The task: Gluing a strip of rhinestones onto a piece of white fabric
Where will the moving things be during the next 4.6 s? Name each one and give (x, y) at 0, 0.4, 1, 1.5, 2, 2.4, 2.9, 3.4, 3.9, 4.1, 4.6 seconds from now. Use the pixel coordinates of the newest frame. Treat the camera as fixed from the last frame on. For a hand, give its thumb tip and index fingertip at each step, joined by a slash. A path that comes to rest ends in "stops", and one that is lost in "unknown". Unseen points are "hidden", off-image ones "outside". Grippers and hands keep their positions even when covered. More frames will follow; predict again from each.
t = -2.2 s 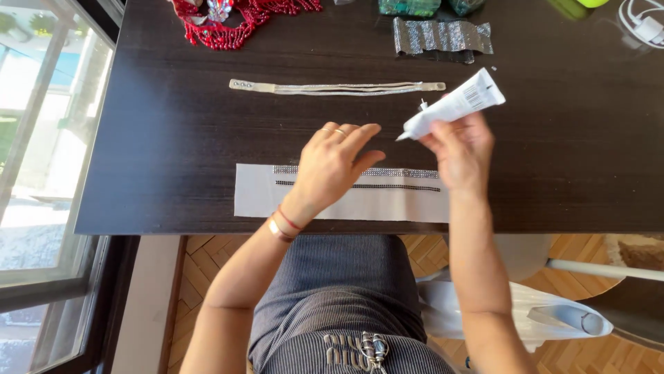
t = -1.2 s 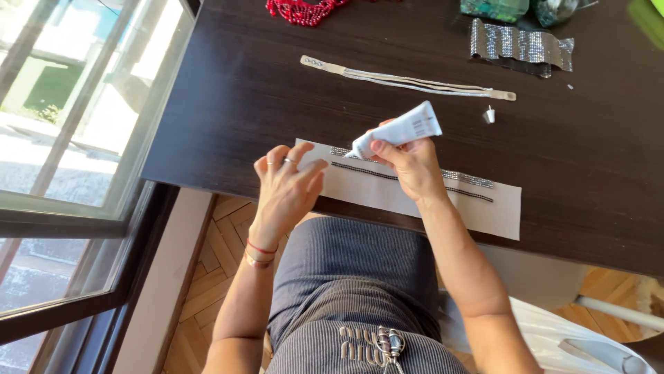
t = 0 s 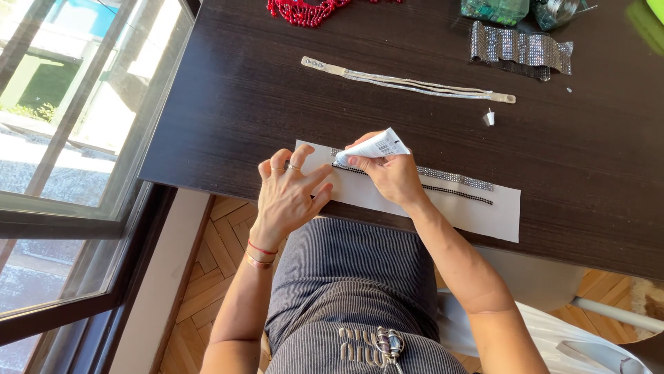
white glue tube: (373, 148) (376, 148) (378, 150) (379, 151) (382, 152) (387, 153) (388, 154) (389, 155) stops
right hand: (348, 159)/(354, 144) (350, 159)/(357, 145) (354, 159)/(361, 146) (357, 160)/(363, 148) (358, 160)/(365, 147) (364, 161)/(370, 148) (365, 162)/(372, 150) stops

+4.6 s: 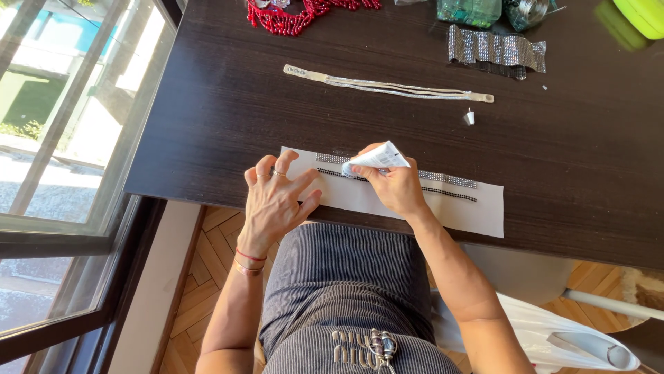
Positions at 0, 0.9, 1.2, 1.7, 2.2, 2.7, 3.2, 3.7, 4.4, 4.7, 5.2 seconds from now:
white glue tube: (377, 158) (386, 162) (389, 163) (396, 163) (401, 165) (403, 165) (409, 168) (409, 169) (416, 172) (418, 172) (421, 173)
right hand: (354, 166)/(360, 154) (362, 171)/(368, 160) (365, 171)/(371, 161) (373, 171)/(379, 161) (376, 172)/(382, 164) (377, 172)/(384, 165) (384, 175)/(391, 166) (385, 175)/(392, 167) (391, 177)/(399, 169) (393, 178)/(401, 170) (397, 177)/(405, 169)

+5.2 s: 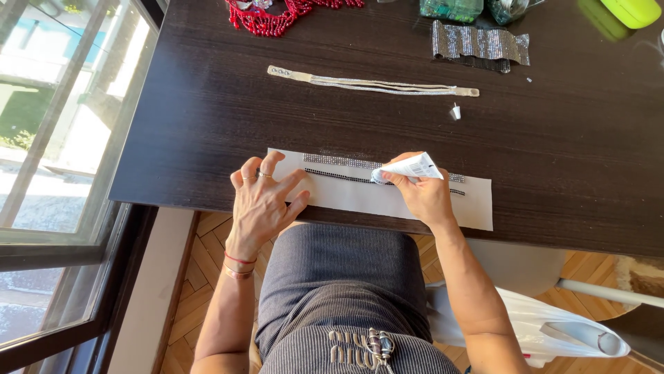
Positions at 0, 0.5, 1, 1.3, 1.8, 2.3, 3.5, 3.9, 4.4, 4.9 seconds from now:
white glue tube: (408, 168) (412, 169) (410, 169) (414, 169) (417, 170) (418, 172) (426, 172) (432, 174) (435, 175) (442, 175)
left hand: (309, 192)/(301, 178) (310, 192)/(294, 176) (374, 223)/(364, 189) stops
right hand: (384, 174)/(392, 165) (387, 174)/(394, 166) (384, 175)/(393, 164) (388, 174)/(396, 165) (393, 174)/(402, 165) (393, 175)/(401, 166) (401, 177)/(410, 169) (407, 177)/(415, 171) (410, 177)/(419, 171) (416, 177)/(426, 172)

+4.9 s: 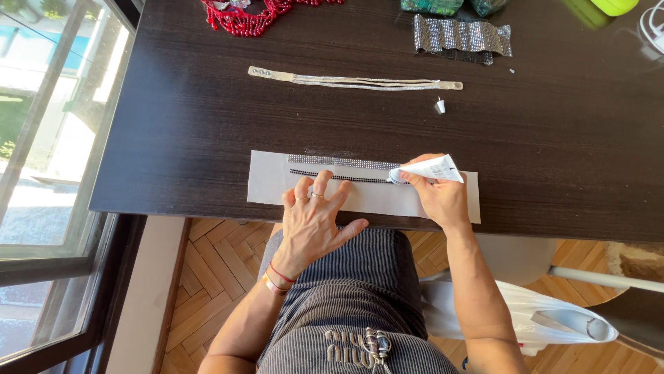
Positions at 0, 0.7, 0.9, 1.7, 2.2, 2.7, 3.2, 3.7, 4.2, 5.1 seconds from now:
white glue tube: (427, 169) (432, 171) (435, 170) (440, 170) (444, 170) (447, 169) (451, 168) (456, 165) (448, 167) (452, 170)
left hand: (365, 222)/(348, 184) (366, 222)/(348, 185) (367, 223)/(348, 184) (400, 213)/(385, 179) (380, 184)/(379, 181) (401, 227)/(405, 216) (409, 233)/(391, 190) (409, 241)/(392, 185) stops
right hand: (402, 173)/(411, 167) (406, 175)/(416, 168) (407, 174)/(417, 167) (413, 174)/(424, 165) (417, 173)/(427, 163) (422, 171)/(432, 164) (424, 170)/(436, 161) (430, 167)/(442, 158) (421, 173)/(433, 163) (425, 175)/(438, 165)

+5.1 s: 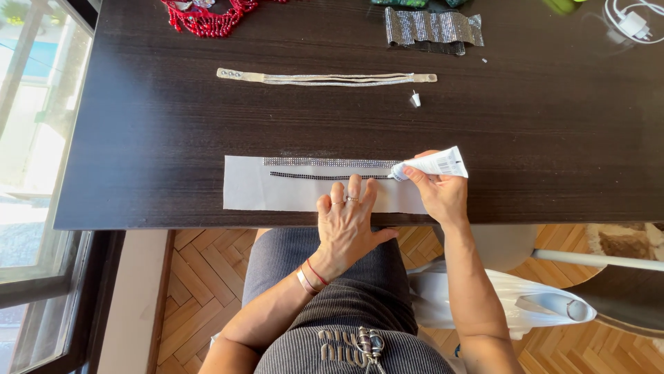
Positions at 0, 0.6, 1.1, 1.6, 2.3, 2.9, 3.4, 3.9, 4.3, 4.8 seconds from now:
white glue tube: (431, 164) (436, 167) (433, 169) (442, 167) (448, 165) (448, 166) (452, 166) (459, 166) (460, 167) (466, 167)
right hand: (404, 171)/(416, 160) (410, 171)/(421, 162) (408, 172)/(418, 165) (418, 170)/(430, 161) (422, 167)/(435, 158) (422, 168)/(435, 160) (427, 166)/(440, 159) (433, 166)/(447, 160) (434, 168)/(447, 160) (441, 167)/(453, 161)

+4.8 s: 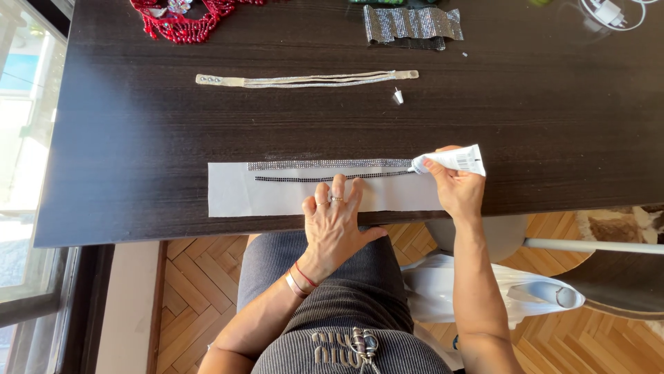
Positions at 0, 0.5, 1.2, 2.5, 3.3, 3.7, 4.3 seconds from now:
white glue tube: (449, 161) (459, 162) (458, 163) (463, 163) (467, 131) (460, 150) (460, 153)
right hand: (426, 162)/(437, 155) (433, 163)/(448, 156) (431, 165)/(446, 157) (437, 162)/(452, 156) (450, 147)/(458, 128) (439, 159)/(448, 147) (441, 161)/(449, 152)

